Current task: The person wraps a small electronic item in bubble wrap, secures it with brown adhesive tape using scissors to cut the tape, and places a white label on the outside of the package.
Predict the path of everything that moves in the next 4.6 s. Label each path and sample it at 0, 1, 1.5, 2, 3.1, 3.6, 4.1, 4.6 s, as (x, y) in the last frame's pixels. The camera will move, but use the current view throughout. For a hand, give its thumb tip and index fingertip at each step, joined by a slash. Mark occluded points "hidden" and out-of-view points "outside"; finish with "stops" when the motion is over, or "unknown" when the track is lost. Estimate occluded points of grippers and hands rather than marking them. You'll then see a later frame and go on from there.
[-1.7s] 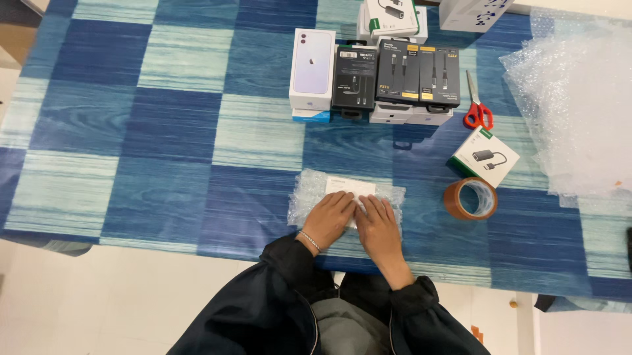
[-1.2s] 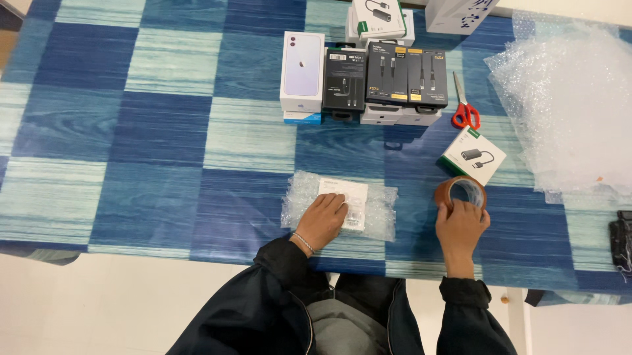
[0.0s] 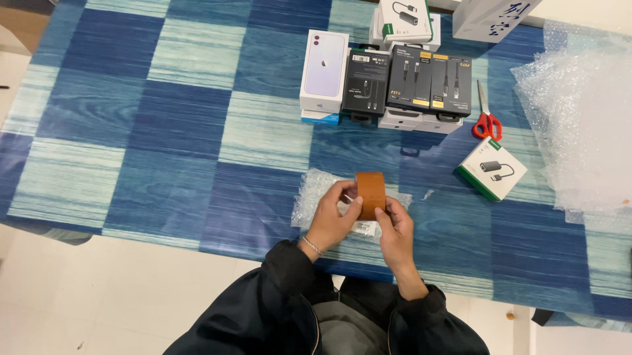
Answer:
brown tape roll: (369, 195) (375, 198) (380, 199) (370, 242) (369, 262) (362, 258) (371, 222) (361, 269)
left hand: (361, 199)/(357, 186) (371, 208)/(375, 198) (369, 212)/(370, 202) (373, 247)/(380, 226) (366, 270)/(357, 268) (361, 265)/(355, 263) (361, 236)/(369, 234) (361, 241)/(355, 254)
right hand: (379, 206)/(372, 199) (368, 214)/(370, 197) (368, 219)/(369, 202) (372, 248)/(370, 239) (370, 264)/(373, 256) (384, 254)/(370, 246) (382, 242)/(376, 225) (374, 267)/(369, 271)

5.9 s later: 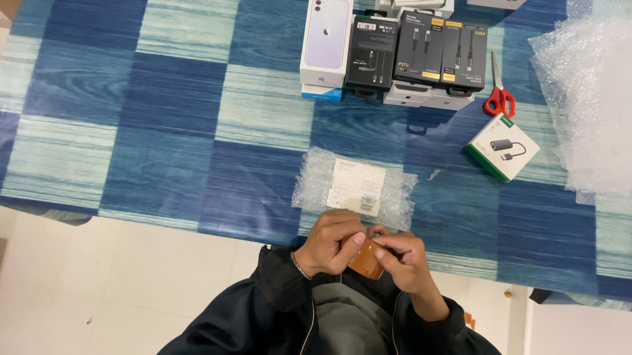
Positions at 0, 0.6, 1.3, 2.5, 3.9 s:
brown tape roll: (368, 256) (367, 245) (371, 244) (379, 224) (413, 141)
bubble-wrapped white box: (355, 187) (355, 187) (355, 187) (355, 187) (373, 173)
left hand: (363, 233)/(354, 247) (359, 218)/(361, 235) (366, 222)/(364, 236) (369, 196)/(371, 211) (382, 163)/(378, 149)
right hand: (374, 248)/(367, 254) (371, 235)/(366, 235) (373, 235)/(371, 239) (379, 219)/(377, 223) (400, 159)/(402, 150)

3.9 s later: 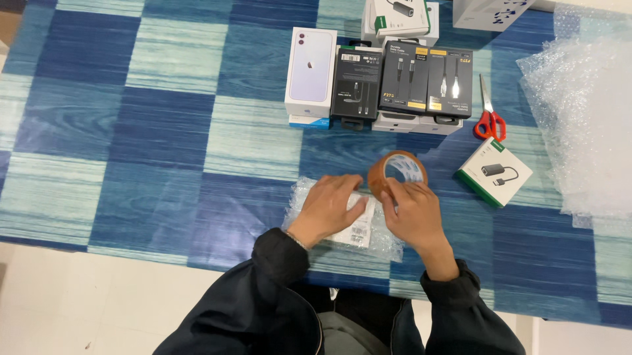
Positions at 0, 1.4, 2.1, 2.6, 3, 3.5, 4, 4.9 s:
brown tape roll: (397, 175) (388, 168) (381, 175) (385, 178) (383, 178) (383, 192) (352, 270) (364, 206)
bubble-wrapped white box: (351, 218) (346, 184) stops
left hand: (364, 199)/(361, 184) (368, 177)/(364, 179) (350, 174)/(347, 176) (369, 269)/(366, 268) (363, 319)/(360, 312) (355, 301)/(353, 297) (336, 284)/(334, 283) (290, 303)/(296, 306)
right hand: (384, 193)/(386, 184) (376, 186)/(376, 182) (366, 194)/(368, 186) (370, 193)/(377, 183) (371, 198)/(374, 180) (374, 224)/(378, 211) (351, 316)/(352, 304) (362, 223)/(366, 210)

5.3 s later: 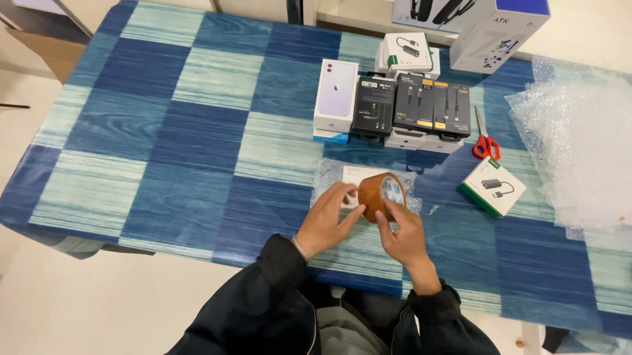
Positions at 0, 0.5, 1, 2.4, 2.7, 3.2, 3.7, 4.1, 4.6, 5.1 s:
brown tape roll: (381, 196) (394, 171) (399, 179) (389, 231) (378, 236) (375, 237) (384, 236) (385, 236) (380, 235) (378, 232)
red-handled scissors: (484, 136) (484, 136) (484, 136) (484, 136) (484, 136) (484, 136) (484, 136) (493, 125) (510, 130) (542, 139)
left hand: (364, 207)/(360, 193) (380, 173)/(372, 175) (360, 158)/(358, 160) (368, 202)/(382, 195) (364, 207)/(376, 200) (370, 224)/(376, 215) (380, 237)/(390, 227) (377, 228)/(389, 232) (378, 226)/(391, 225) (374, 220)/(393, 219)
right hand: (376, 213)/(378, 202) (386, 188)/(387, 180) (406, 192)/(402, 184) (389, 236)/(390, 228) (380, 246)/(380, 238) (375, 253)/(372, 244) (480, 161)/(480, 163) (484, 149)/(490, 158) (504, 150)/(502, 149) (505, 174)/(507, 170)

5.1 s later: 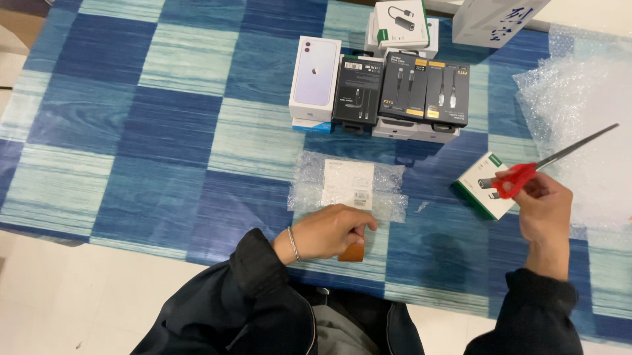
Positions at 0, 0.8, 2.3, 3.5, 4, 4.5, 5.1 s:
brown tape roll: (352, 249) (344, 258) (338, 246) (436, 198) (449, 172) stops
red-handled scissors: (538, 166) (399, 239) (430, 230) hidden (462, 242) stops
cut piece of brown tape: hidden hidden (329, 203) (301, 217) (307, 219) (307, 215) (259, 175)
left hand: (350, 232)/(371, 231) (358, 245)/(368, 237) (328, 199)/(330, 181) (299, 209)/(295, 195) (304, 211)/(301, 198) (306, 210)/(303, 197) (257, 170)/(260, 173)
right hand: (501, 180)/(503, 176) (418, 259)/(408, 228) (439, 253)/(436, 230) (440, 211)/(442, 205) (452, 170)/(459, 162) (435, 200)/(436, 201) (399, 195)/(403, 191)

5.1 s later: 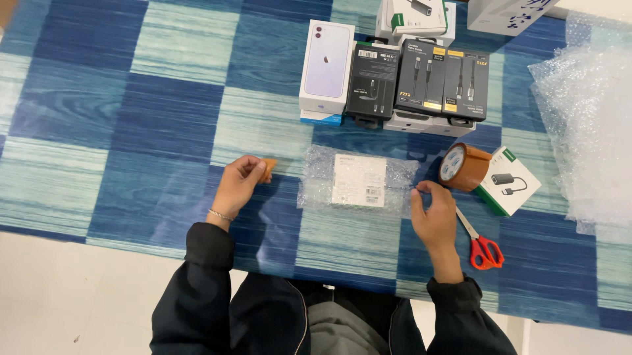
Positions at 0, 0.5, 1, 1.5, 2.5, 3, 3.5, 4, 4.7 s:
cut piece of brown tape: (268, 169) (300, 193) (319, 168) (363, 167) (353, 164) (353, 157) (365, 171) (366, 187) (389, 164)
left hand: (265, 163)/(268, 167) (298, 184)/(300, 187) (316, 167)/(317, 171) (361, 170)/(356, 175) (353, 166)/(348, 173) (352, 160)/(350, 164) (361, 172)/(360, 180) (367, 179)/(369, 191) (350, 182)/(353, 176)
right hand: (415, 190)/(418, 186) (399, 214)/(397, 211) (387, 187)/(389, 186) (389, 181)/(383, 177) (368, 185)/(370, 184) (367, 183)/(368, 173) (370, 177)/(368, 165) (373, 178)/(373, 177) (401, 162)/(400, 165)

